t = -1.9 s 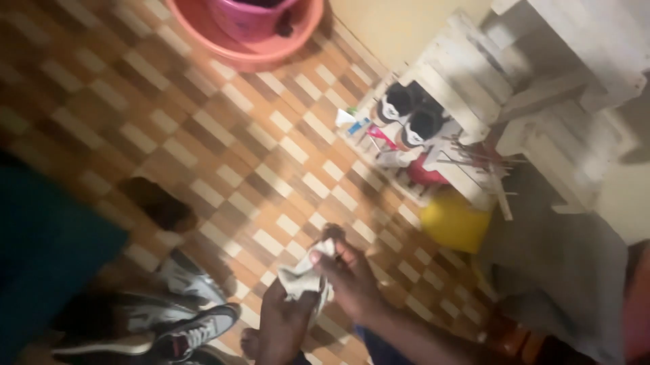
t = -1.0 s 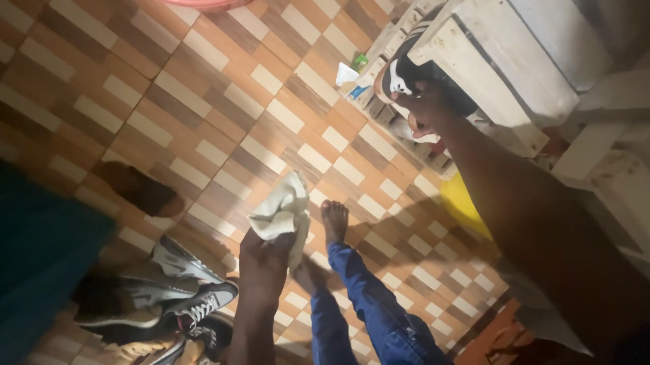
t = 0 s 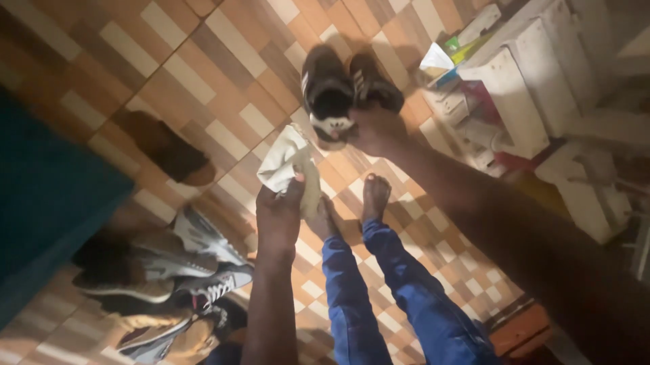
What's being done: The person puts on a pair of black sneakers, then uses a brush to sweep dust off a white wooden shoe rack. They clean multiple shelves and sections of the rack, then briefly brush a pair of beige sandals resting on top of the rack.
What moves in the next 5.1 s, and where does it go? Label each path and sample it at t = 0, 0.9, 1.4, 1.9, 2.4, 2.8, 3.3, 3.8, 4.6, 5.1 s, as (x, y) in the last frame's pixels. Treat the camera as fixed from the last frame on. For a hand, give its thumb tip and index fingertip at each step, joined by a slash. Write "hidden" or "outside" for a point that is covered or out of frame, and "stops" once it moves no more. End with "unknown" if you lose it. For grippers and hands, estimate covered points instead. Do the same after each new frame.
pale grey cloth: (290, 167) (295, 148) (447, 219) outside hidden hidden hidden hidden hidden hidden
pair of black sneakers with white stripes: (347, 93) outside stops
left hand: (299, 174)/(301, 168) (305, 158)/(307, 161) (426, 229)/(432, 211) outside unknown
right hand: (339, 137)/(353, 123) (336, 111)/(344, 97) (554, 207)/(485, 181) unknown

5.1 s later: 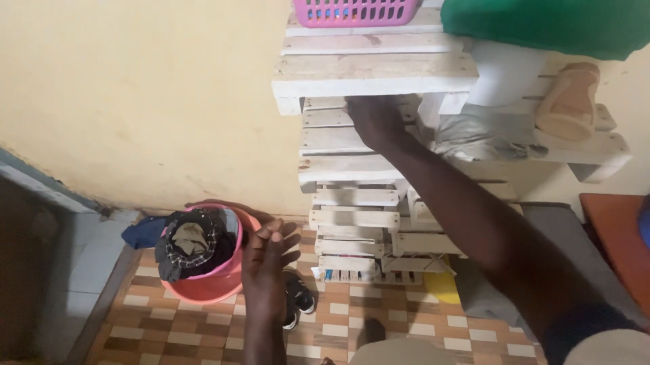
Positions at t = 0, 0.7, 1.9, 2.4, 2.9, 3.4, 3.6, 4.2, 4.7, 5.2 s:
wooden-handled paintbrush: (357, 105) (330, 146) (343, 143) (322, 198) (317, 220) (310, 227) (288, 203) (319, 121) (292, 142) (312, 134)
left hand: (276, 236)/(281, 225) (285, 230)/(291, 221) (257, 245)/(264, 241) (261, 255)/(267, 251) (237, 256)/(243, 257) (225, 272)/(234, 270) (210, 276)/(221, 272) (220, 262)/(229, 256) (224, 259)/(233, 253) (216, 268)/(225, 262)
right hand: (340, 110)/(338, 105) (324, 155)/(323, 144) (329, 152)/(333, 149) (318, 203)/(320, 196) (321, 251)/(318, 232) (296, 259)/(288, 237) (282, 254)/(264, 243) (324, 135)/(315, 136) (288, 155)/(287, 137) (313, 152)/(320, 161)

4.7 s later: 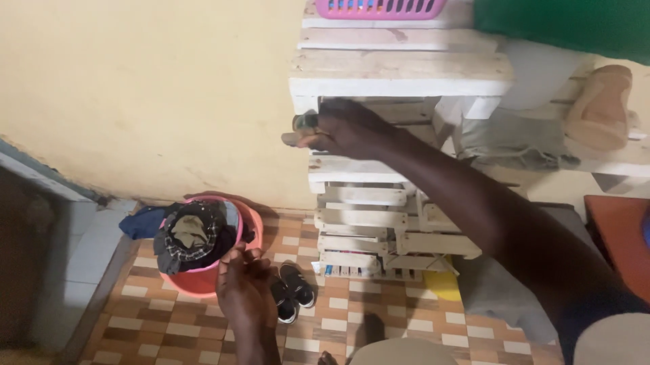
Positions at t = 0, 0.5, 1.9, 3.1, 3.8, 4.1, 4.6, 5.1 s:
wooden-handled paintbrush: (306, 132) (326, 125) (380, 106) (537, 218) (511, 225) (551, 214) (541, 217) (510, 172)
left hand: (233, 253)/(242, 247) (224, 263)/(232, 256) (244, 263)/(253, 258) (283, 321)/(290, 313) (427, 323)/(423, 312) (451, 317)/(444, 308) (444, 287)/(440, 279) (453, 269)/(448, 263)
right hand: (304, 146)/(303, 128) (329, 144)/(336, 154) (374, 115)/(370, 109) (527, 223)/(527, 212) (509, 242)/(511, 243) (547, 213)/(549, 213) (534, 226)/(527, 212) (505, 162)/(501, 160)

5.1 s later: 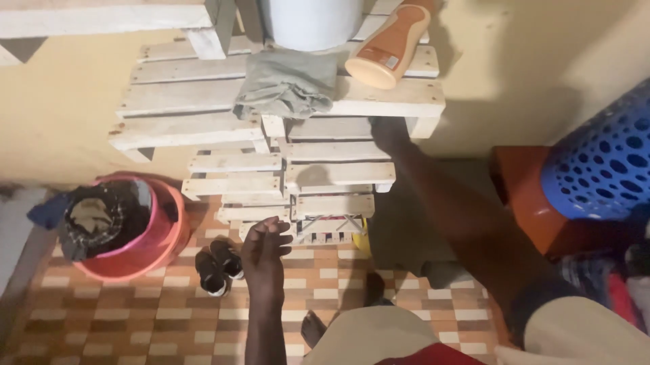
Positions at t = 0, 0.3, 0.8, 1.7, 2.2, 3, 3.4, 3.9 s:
wooden-handled paintbrush: (379, 126) (324, 137) (321, 168) (332, 139) (314, 185) (402, 205) (292, 201) (442, 223)
left hand: (273, 226)/(277, 221) (263, 222)/(267, 215) (243, 237)/(248, 234) (247, 234)/(251, 233) (256, 238)/(260, 233) (226, 271)/(227, 268) (237, 266)/(242, 264) (246, 258)/(250, 254)
right hand: (373, 116)/(368, 114) (332, 148)/(319, 148) (324, 176)/(322, 180) (333, 157)/(331, 146) (320, 200)/(319, 194) (393, 204)/(398, 199) (291, 221)/(290, 218) (407, 210)/(411, 205)

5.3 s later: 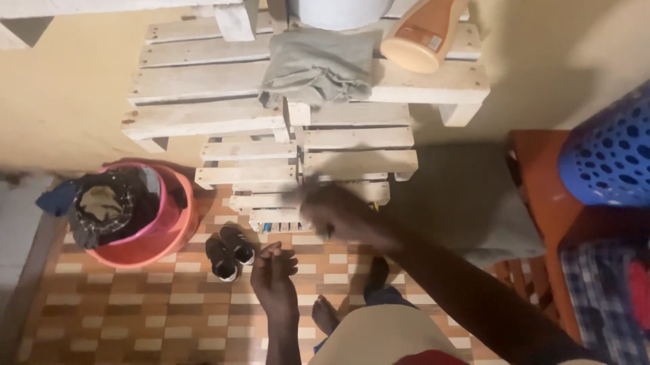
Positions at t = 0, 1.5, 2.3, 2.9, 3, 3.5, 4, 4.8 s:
wooden-handled paintbrush: (308, 201) (249, 163) (233, 120) (209, 138) (221, 126) (214, 137) (216, 163) (261, 125)
left hand: (277, 250)/(280, 247) (218, 212)/(208, 184) (226, 206)/(215, 187) (226, 206)/(219, 190) (225, 208)/(220, 191) (227, 208)/(215, 193) stops
right hand: (316, 212)/(309, 212) (243, 169)/(234, 160) (225, 121)/(230, 120) (205, 143)/(213, 138) (217, 130)/(224, 128) (212, 138)/(207, 130) (216, 171)/(216, 162) (260, 131)/(267, 120)

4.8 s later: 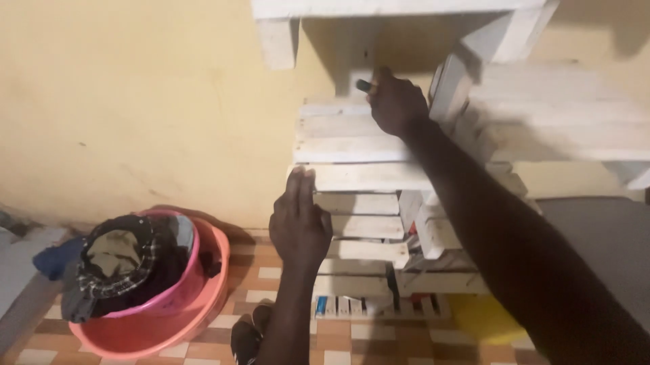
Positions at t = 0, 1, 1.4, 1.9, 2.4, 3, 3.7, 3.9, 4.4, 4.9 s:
wooden-handled paintbrush: (372, 89) (377, 145) (358, 156) (370, 145) (337, 154) (523, 244) outside (507, 204) (477, 198) (517, 170)
left hand: (312, 207)/(308, 172) (330, 207)/(322, 173) (329, 205)/(320, 171) (325, 206)/(319, 171) (328, 209)/(313, 174) (336, 215)/(315, 185) (454, 250)/(461, 226) (444, 247)/(450, 224) (442, 251)/(448, 227) (462, 243)/(453, 219)
right hand: (369, 96)/(380, 83) (374, 160)/(372, 155) (363, 171)/(368, 163) (374, 148)/(378, 138) (328, 163)/(338, 156) (497, 258)/(504, 249) outside (509, 209)/(511, 200) (468, 199)/(472, 187) (511, 171)/(523, 171)

